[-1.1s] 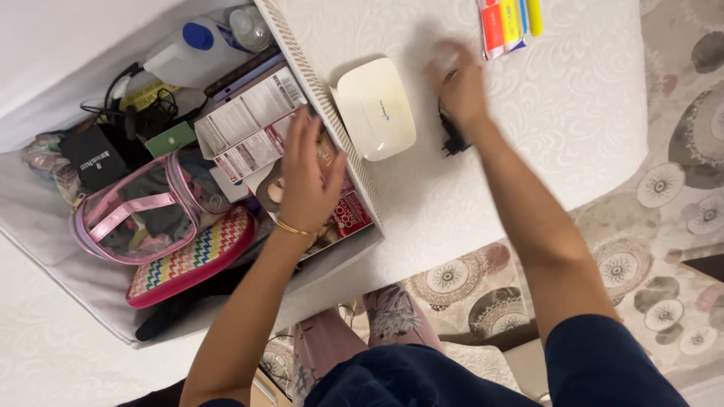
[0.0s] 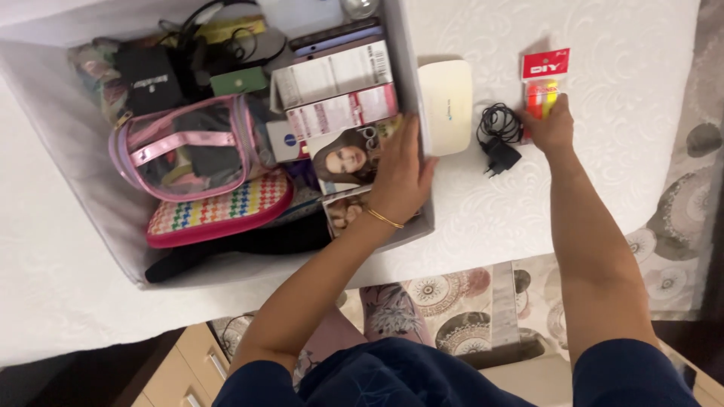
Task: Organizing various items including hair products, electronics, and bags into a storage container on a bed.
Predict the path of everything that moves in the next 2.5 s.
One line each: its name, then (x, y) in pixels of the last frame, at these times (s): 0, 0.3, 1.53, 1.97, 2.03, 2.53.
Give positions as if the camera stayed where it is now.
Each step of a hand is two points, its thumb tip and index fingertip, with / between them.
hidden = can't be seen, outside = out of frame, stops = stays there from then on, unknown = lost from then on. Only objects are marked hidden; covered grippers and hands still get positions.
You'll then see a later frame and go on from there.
pack of highlighters: (544, 90) (560, 56) hidden hidden hidden hidden
grey fabric storage box: (243, 130) (262, 131) (340, 104) stops
left hand: (435, 159)/(413, 116) (387, 203)/(371, 156) (127, 182)/(125, 177) (184, 238)/(186, 228) (185, 237)/(187, 231) (145, 252)/(131, 250)
right hand: (516, 113)/(549, 102) (530, 86)/(567, 62) unknown

